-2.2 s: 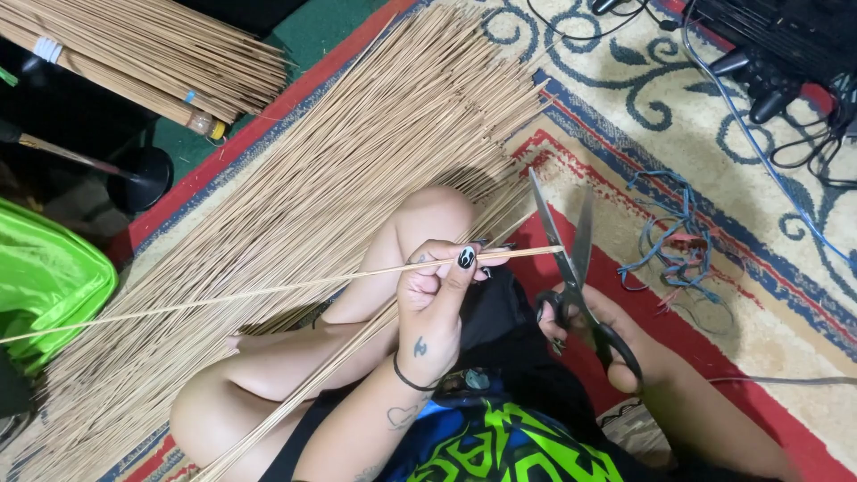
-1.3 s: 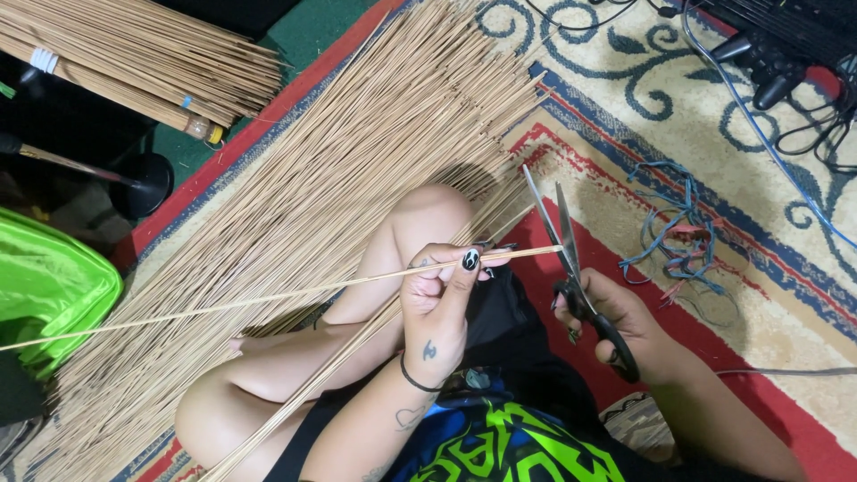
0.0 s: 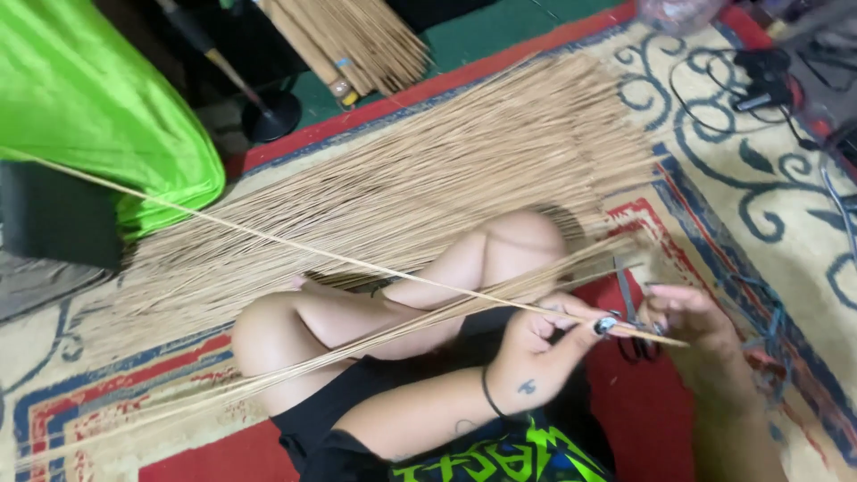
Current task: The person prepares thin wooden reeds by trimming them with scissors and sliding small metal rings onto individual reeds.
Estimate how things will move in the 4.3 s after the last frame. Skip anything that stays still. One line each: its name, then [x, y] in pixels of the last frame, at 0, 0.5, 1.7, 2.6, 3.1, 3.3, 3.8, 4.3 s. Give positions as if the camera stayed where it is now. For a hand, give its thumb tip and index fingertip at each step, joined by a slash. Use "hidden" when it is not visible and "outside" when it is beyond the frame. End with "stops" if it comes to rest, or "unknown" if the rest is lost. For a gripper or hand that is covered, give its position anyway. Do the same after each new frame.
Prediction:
single thin reed: [355, 262] [425, 337] [335, 349] [205, 372] [206, 362] [199, 350] [215, 335] [232, 328]
left hand: [599, 325]/[608, 320] [603, 359]/[631, 339] [377, 342]/[396, 335] [410, 320]/[432, 302] [389, 315]/[400, 304] [385, 316]/[393, 308] [378, 299]/[379, 289] [390, 301]/[396, 288]
right hand: [693, 338]/[657, 294] [790, 315]/[758, 294] [687, 166]/[684, 181] [505, 297]/[507, 270] [541, 278]/[545, 258] [546, 283]/[550, 268] [554, 261]/[562, 235] [552, 266]/[565, 256]

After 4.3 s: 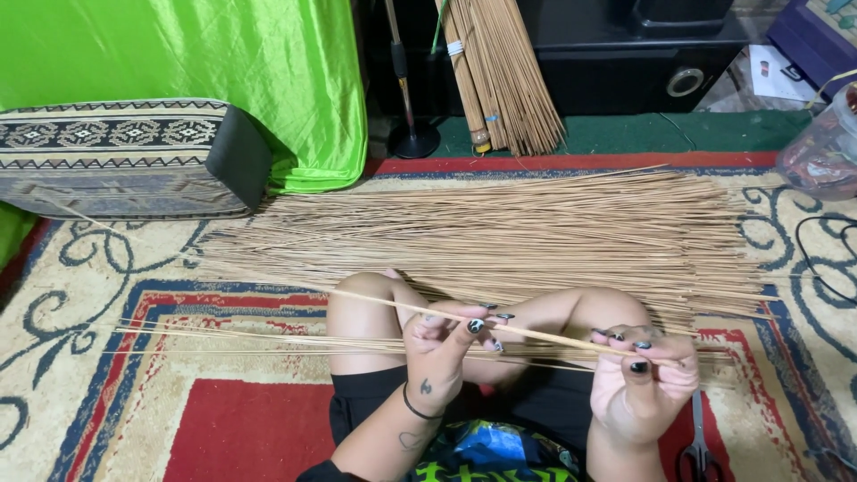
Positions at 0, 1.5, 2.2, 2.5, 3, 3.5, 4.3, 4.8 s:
single thin reed: [341, 293] [383, 321] [403, 323] [429, 318] [434, 319] [449, 344] [462, 333] [469, 331]
left hand: [477, 324]/[485, 315] [473, 334]/[485, 325] [459, 327]/[470, 320] [465, 329]/[481, 318] [475, 333]/[484, 318] [492, 348]/[493, 339] [494, 343]/[502, 333] [487, 337]/[490, 328]
right hand: [632, 355]/[648, 350] [613, 349]/[623, 343] [621, 342]/[631, 336] [611, 344]/[624, 340] [619, 347]/[629, 345] [592, 356]/[604, 348] [584, 357]/[599, 353] [616, 345]/[634, 343]

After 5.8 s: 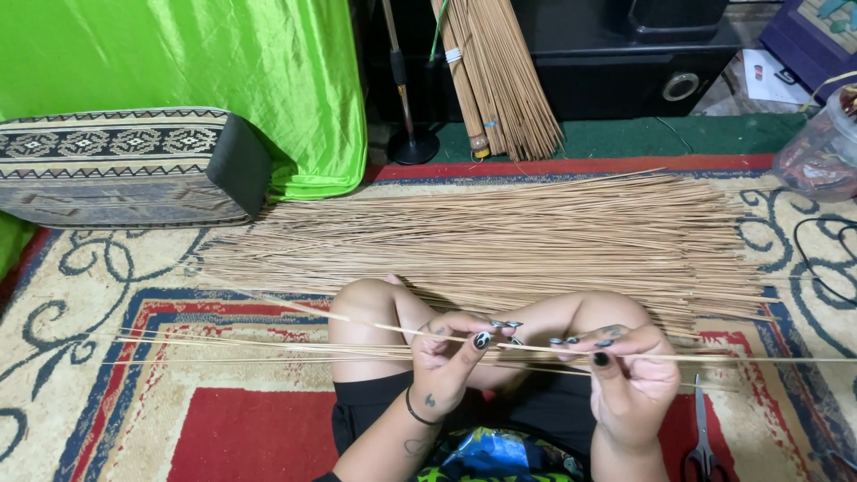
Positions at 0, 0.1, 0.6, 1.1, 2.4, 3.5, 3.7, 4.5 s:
single thin reed: [516, 347] [515, 344] [522, 344] [522, 344] [537, 338] [584, 333] [583, 338] [598, 346]
left hand: [487, 339]/[492, 330] [488, 344]/[495, 336] [496, 342]/[496, 333] [490, 346]/[489, 339] [484, 336]/[493, 322] [477, 327]/[490, 321] [499, 339]/[508, 329] [499, 354]/[484, 326]
right hand: [601, 353]/[608, 350] [614, 347]/[630, 344] [583, 354]/[598, 350] [599, 356]/[614, 351] [597, 344]/[616, 343] [616, 334]/[637, 333] [605, 337]/[627, 333] [630, 344]/[645, 350]

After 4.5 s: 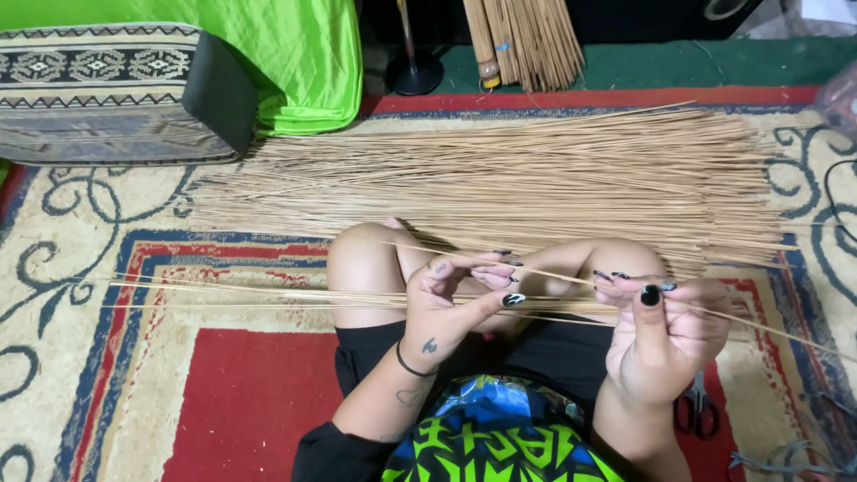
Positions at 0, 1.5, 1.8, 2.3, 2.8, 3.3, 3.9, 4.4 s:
single thin reed: [616, 288] [623, 294] [616, 294] [602, 297] [571, 301] [559, 287] [548, 293] [534, 295]
left hand: [507, 295]/[492, 265] [499, 281]/[505, 271] [495, 280]/[500, 272] [488, 277]/[488, 271] [500, 296]/[517, 292] [486, 288]/[497, 279] [493, 293]/[494, 284] [490, 293]/[487, 285]
right hand: [650, 287]/[666, 292] [626, 289]/[651, 293] [621, 291]/[646, 296] [609, 297]/[637, 305] [592, 304]/[612, 300] [600, 293]/[622, 288] [587, 300]/[610, 297] [580, 301]/[600, 298]

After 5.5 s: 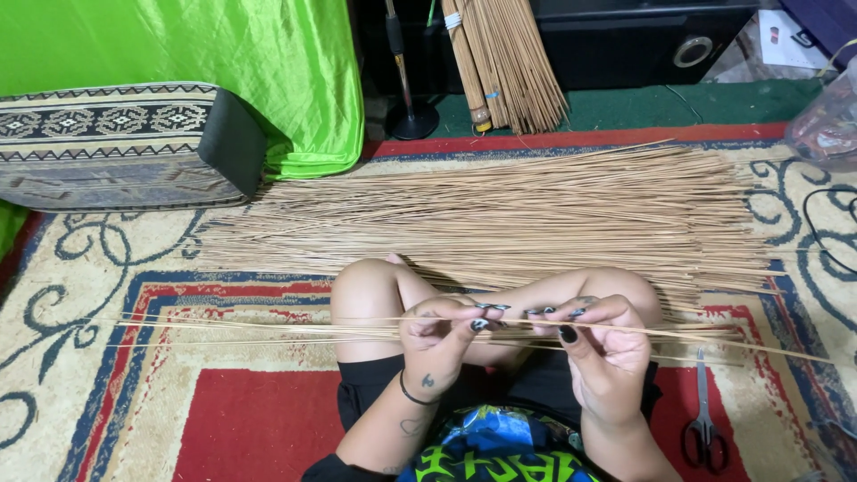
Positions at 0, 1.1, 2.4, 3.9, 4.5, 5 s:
single thin reed: [509, 320] [495, 319] [475, 308] [436, 303] [427, 309] [392, 306]
left hand: [479, 323]/[481, 316] [487, 321]/[481, 312] [486, 310]/[483, 292] [470, 299]/[464, 294] [494, 314]/[491, 304] [475, 308]/[470, 301]
right hand: [567, 331]/[582, 323] [570, 325]/[577, 320] [579, 315]/[592, 311] [570, 310]/[577, 301] [569, 314]/[577, 307] [599, 309]/[605, 298]

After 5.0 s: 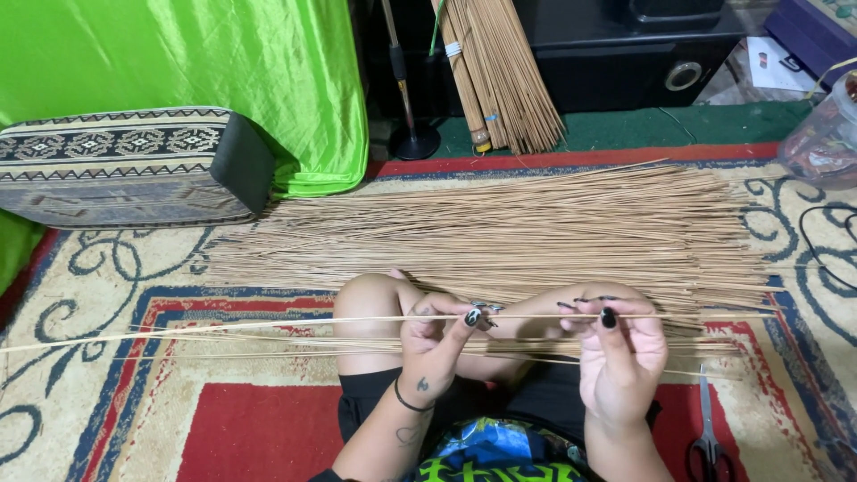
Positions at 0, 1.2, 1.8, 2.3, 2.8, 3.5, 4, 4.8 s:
single thin reed: [395, 319] [336, 346] [434, 331] hidden hidden hidden hidden hidden
small bundle of reeds: [404, 347] [404, 347] [442, 347] [446, 364] [448, 367] [448, 362] [422, 363] [418, 360]
left hand: [476, 320]/[470, 313] [508, 337]/[507, 328] [536, 394]/[533, 359] [500, 378]/[496, 363] [502, 381]/[496, 369] [502, 381]/[504, 368] [500, 374]/[504, 364] [510, 373]/[517, 361]
right hand: [597, 321]/[603, 311] [575, 325]/[582, 319] [740, 337]/[765, 345] [732, 364]/[755, 366] [734, 364]/[759, 349] [798, 369]/[749, 343] [633, 271]/[627, 258] [542, 251]/[539, 250]

